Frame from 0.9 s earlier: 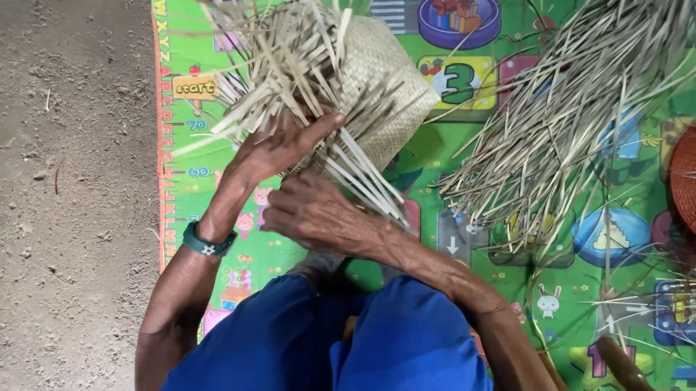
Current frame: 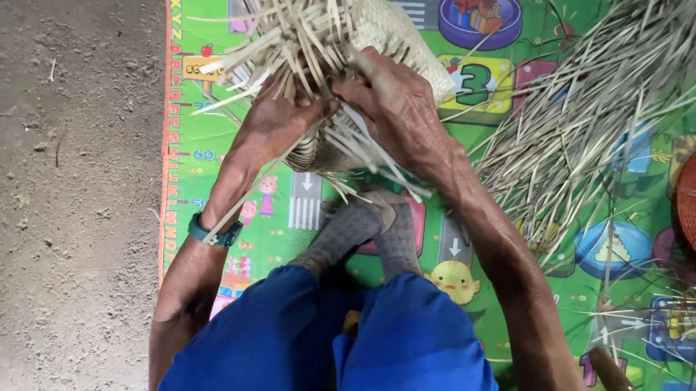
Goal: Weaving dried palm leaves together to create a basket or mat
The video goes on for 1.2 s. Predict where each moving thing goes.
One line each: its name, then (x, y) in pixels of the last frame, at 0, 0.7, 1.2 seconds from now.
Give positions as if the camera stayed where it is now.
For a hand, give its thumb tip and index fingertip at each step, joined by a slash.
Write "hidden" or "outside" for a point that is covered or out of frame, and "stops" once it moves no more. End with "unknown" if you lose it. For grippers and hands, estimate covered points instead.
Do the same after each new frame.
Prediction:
left hand: (332, 107)/(330, 63) (309, 137)/(316, 113) (321, 115)/(322, 95)

